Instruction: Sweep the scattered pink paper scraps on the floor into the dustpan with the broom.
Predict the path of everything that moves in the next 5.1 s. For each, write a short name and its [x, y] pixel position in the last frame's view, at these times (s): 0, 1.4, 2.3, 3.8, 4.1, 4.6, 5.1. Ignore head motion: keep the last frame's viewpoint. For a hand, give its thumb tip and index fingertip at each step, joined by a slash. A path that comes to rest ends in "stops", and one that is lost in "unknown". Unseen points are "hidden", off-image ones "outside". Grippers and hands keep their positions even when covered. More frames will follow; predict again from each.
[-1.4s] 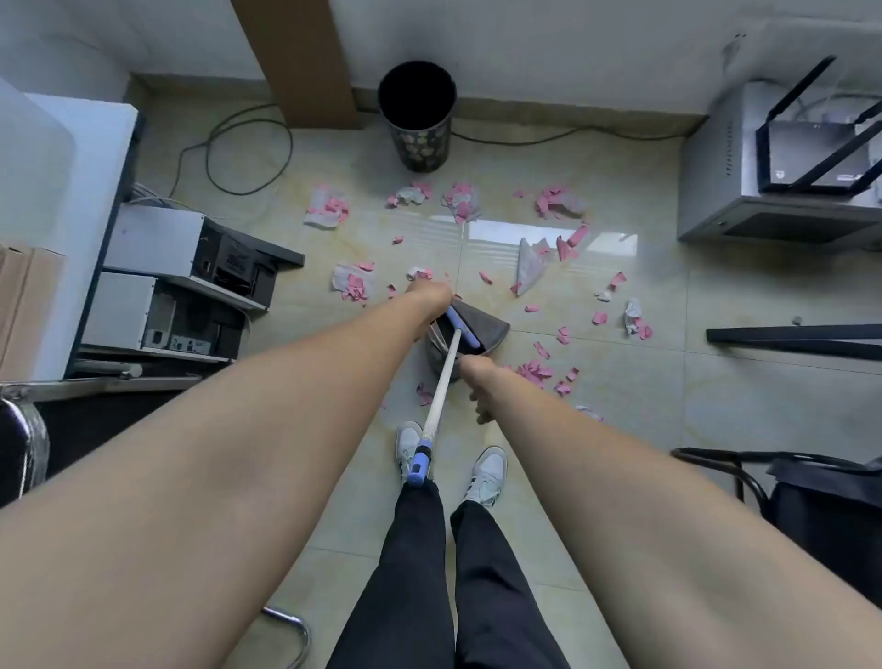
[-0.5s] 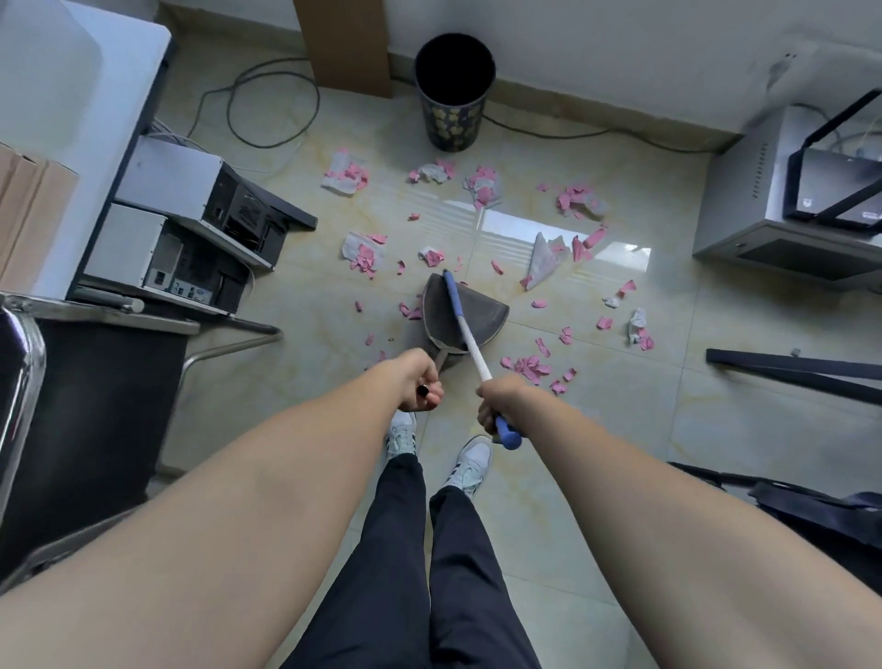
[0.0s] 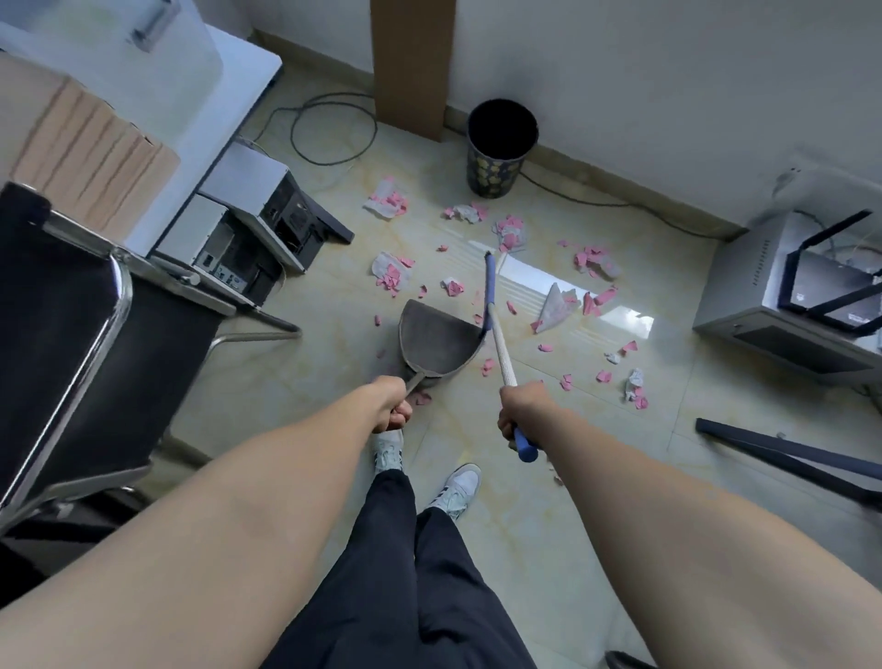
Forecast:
blue and white broom: [499, 338] [386, 386] [349, 390] hidden [339, 400] [343, 389] [343, 414]
gray long-handled dustpan: [437, 342] [263, 418] [286, 399] hidden [271, 407] [277, 410] [272, 414]
pink paper scraps: [482, 324] [482, 324] [482, 324] hidden [313, 410] stops
left hand: [391, 396]/[410, 394] [203, 446]/[216, 443] [226, 440]/[238, 439] unknown
right hand: [509, 399]/[502, 409] [406, 439]/[396, 440] [376, 440]/[371, 448] unknown

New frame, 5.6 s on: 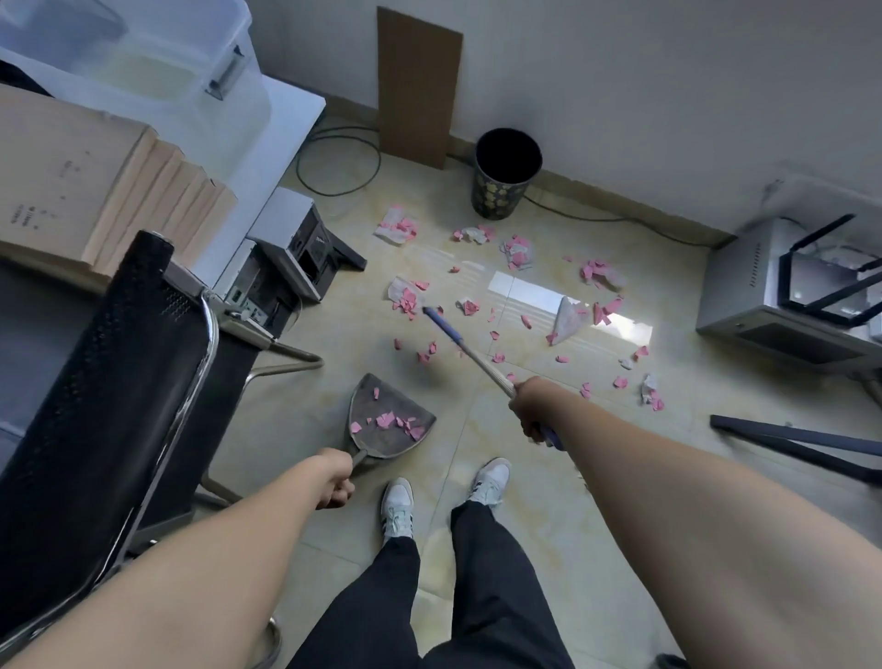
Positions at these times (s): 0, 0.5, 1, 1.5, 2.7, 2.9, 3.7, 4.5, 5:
blue and white broom: [475, 356] [527, 307] [530, 289] [514, 311] [485, 307] [478, 321] [450, 271] [451, 306] [432, 269]
gray long-handled dustpan: [386, 421] [430, 386] [442, 362] [446, 357] [418, 354] [417, 350] [397, 356] stops
pink paper scraps: [389, 422] [431, 387] [442, 365] [446, 360] [420, 356] [419, 353] [399, 358] stops
left hand: [336, 470]/[348, 470] [378, 440]/[389, 437] [404, 411]/[418, 407] [408, 405]/[420, 401] [385, 402]/[396, 394] [392, 406]/[401, 399] [366, 401]/[381, 396] [361, 395]/[370, 388] [363, 391]/[371, 382]
right hand: [526, 402]/[521, 401] [578, 351]/[568, 353] [571, 329]/[566, 337] [554, 347]/[547, 355] [531, 338]/[528, 346] [534, 338]/[529, 348] [498, 296]/[492, 302] [505, 299]/[507, 301] [492, 274]/[491, 277]

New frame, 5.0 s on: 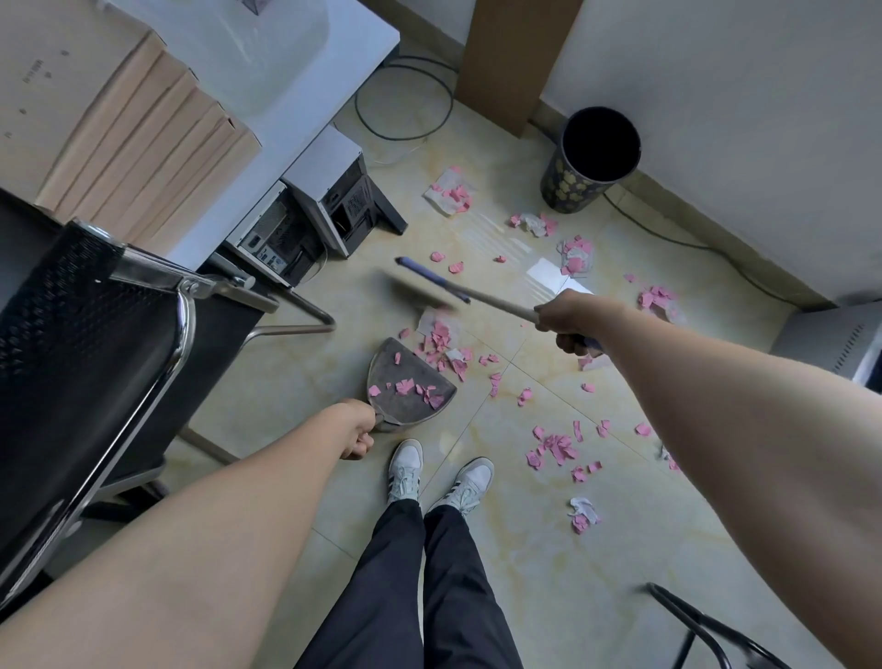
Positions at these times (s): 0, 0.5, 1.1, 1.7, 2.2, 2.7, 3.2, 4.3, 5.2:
blue and white broom: [475, 294] [481, 285] [494, 327] [534, 241] [499, 261] [488, 317] [475, 315] [467, 385] [557, 391]
gray long-handled dustpan: [405, 386] [405, 382] [415, 383] [414, 371] [415, 368] [413, 378] [409, 390] [406, 396] [411, 408]
pink paper scraps: [409, 388] [408, 384] [426, 378] [425, 366] [425, 363] [424, 373] [420, 387] [417, 401] [415, 412]
left hand: [358, 423]/[369, 420] [359, 419]/[372, 416] [351, 417]/[365, 414] [351, 419]/[368, 414] [354, 415]/[368, 410] [352, 418]/[366, 415] [348, 427]/[360, 424] [344, 435]/[358, 434] [334, 429]/[342, 444]
right hand: [548, 323]/[544, 322] [532, 320]/[533, 323] [571, 339]/[575, 350] [569, 294]/[563, 300] [542, 304]/[539, 310] [552, 337]/[554, 342] [553, 321]/[558, 322] [546, 387]/[545, 382] [600, 456]/[586, 453]

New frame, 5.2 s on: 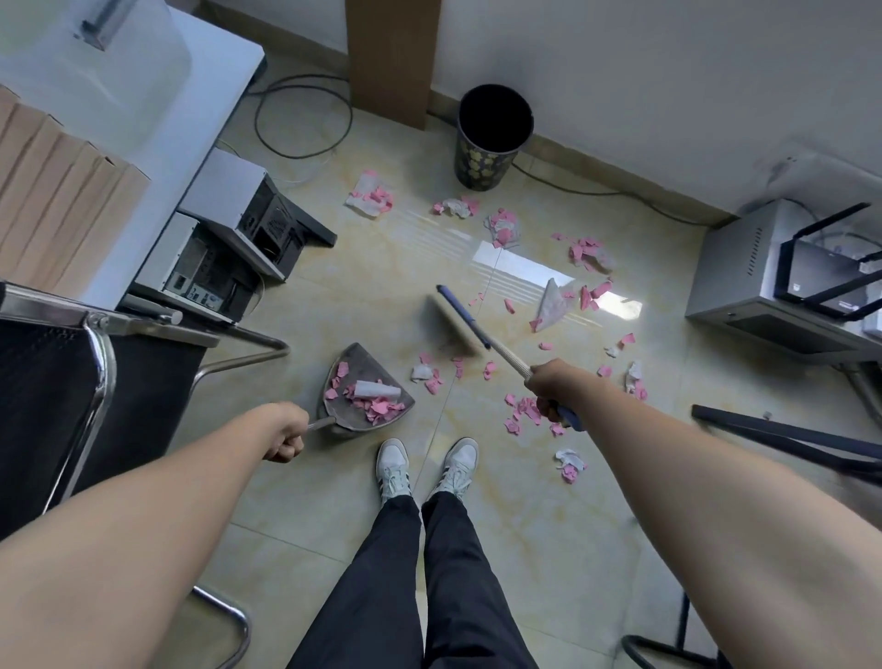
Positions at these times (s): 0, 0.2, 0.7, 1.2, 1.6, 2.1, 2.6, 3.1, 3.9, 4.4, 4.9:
blue and white broom: [492, 342] [512, 349] [498, 386] [448, 396] [449, 405] [540, 404] [642, 453] [694, 506] [650, 504] [646, 467] [657, 455]
gray long-handled dustpan: [362, 393] [378, 389] [403, 388] [403, 386] [405, 391] [462, 387] [518, 425] [539, 464] [557, 472] [553, 465] [546, 443]
pink paper scraps: [367, 396] [383, 393] [407, 393] [403, 392] [401, 394] [455, 393] [509, 431] [531, 467] [549, 477] [545, 469] [540, 448]
left hand: [292, 431]/[301, 442] [300, 426]/[311, 439] [325, 411]/[332, 420] [328, 405]/[333, 412] [326, 414]/[332, 423] [389, 413]/[393, 421] [437, 438]/[439, 447] [465, 464]/[468, 477] [487, 462]/[494, 477] [477, 453]/[477, 465] [477, 435]/[476, 442]
right hand: [542, 388]/[532, 390] [551, 403]/[545, 406] [527, 442]/[519, 448] [498, 436]/[489, 444] [515, 449]/[507, 452] [590, 467]/[574, 464] [661, 520]/[647, 509] [703, 578]/[689, 570] [662, 564]/[646, 560] [662, 534]/[643, 527] [674, 514]/[659, 506]

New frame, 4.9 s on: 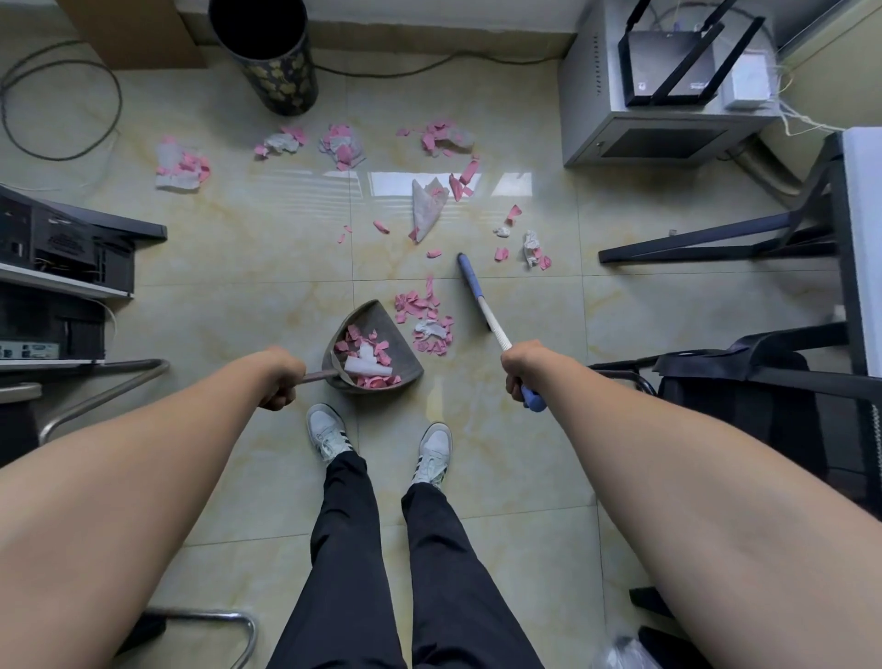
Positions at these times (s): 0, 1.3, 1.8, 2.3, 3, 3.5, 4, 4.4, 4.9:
blue and white broom: [489, 316] [435, 363] [475, 369] [438, 383] [403, 329] [388, 362] [385, 351] [411, 327] [363, 373]
gray long-handled dustpan: [371, 352] [372, 366] [354, 374] [355, 377] [335, 373] [327, 365] [328, 362] [308, 359] [293, 360]
pink paper scraps: [365, 359] [372, 366] [355, 375] [355, 378] [335, 374] [324, 368] [326, 367] [305, 364] [290, 363]
left hand: [280, 374]/[287, 382] [279, 392]/[282, 402] [261, 396]/[264, 409] [262, 409]/[267, 418] [247, 407]/[253, 419] [240, 392]/[247, 403] [245, 403]/[251, 413] [227, 390]/[235, 403] [213, 397]/[214, 410]
right hand: [517, 367]/[510, 365] [498, 407]/[491, 409] [508, 420]/[498, 417] [470, 433]/[462, 441] [444, 385]/[434, 374] [446, 391]/[439, 398] [459, 367]/[454, 374] [462, 370]/[459, 370] [421, 385]/[415, 387]

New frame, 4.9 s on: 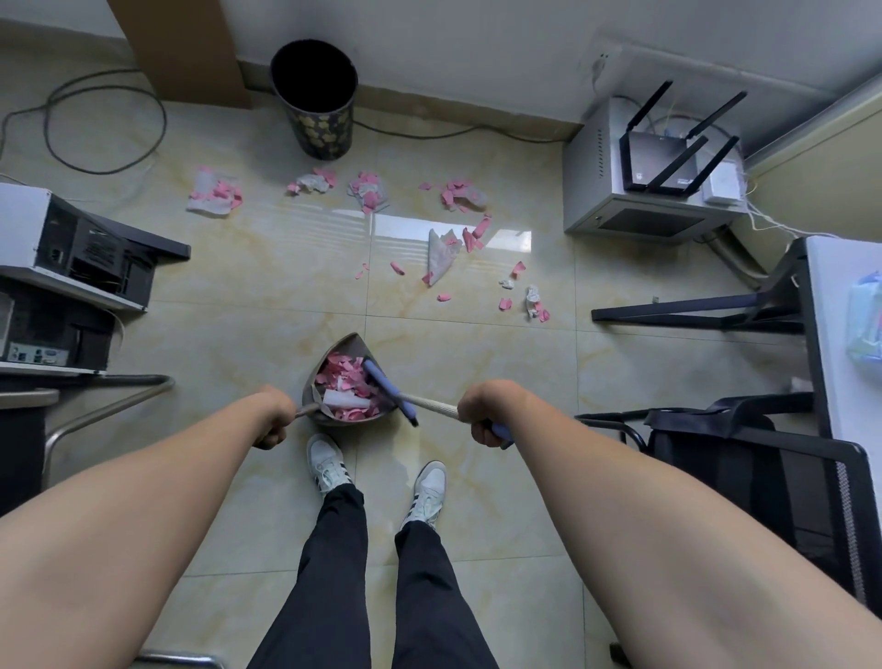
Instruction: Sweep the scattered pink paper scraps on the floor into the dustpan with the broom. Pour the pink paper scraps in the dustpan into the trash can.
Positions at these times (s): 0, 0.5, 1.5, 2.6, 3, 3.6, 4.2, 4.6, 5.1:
blue and white broom: [420, 401] [417, 361] [428, 234] [413, 292] [473, 255] [504, 285] [429, 299] [390, 221] [302, 58]
gray long-handled dustpan: [350, 385] [331, 366] [350, 315] [345, 303] [366, 296] [385, 299] [356, 295] [292, 250] [163, 74]
pink paper scraps: [347, 388] [328, 370] [348, 320] [343, 309] [365, 300] [382, 304] [353, 298] [289, 256] [165, 85]
left hand: [274, 414]/[278, 426] [259, 391]/[261, 406] [285, 359]/[295, 367] [299, 357]/[311, 356] [312, 325]/[327, 335] [318, 333]/[330, 340] [304, 324]/[311, 332] [226, 288]/[230, 290] [46, 127]/[64, 136]
right hand: [471, 417]/[468, 418] [470, 388]/[465, 395] [470, 262]/[456, 269] [481, 281]/[481, 285] [514, 279]/[507, 285] [533, 312]/[544, 303] [501, 287]/[498, 291] [472, 233]/[470, 239] [396, 84]/[402, 108]

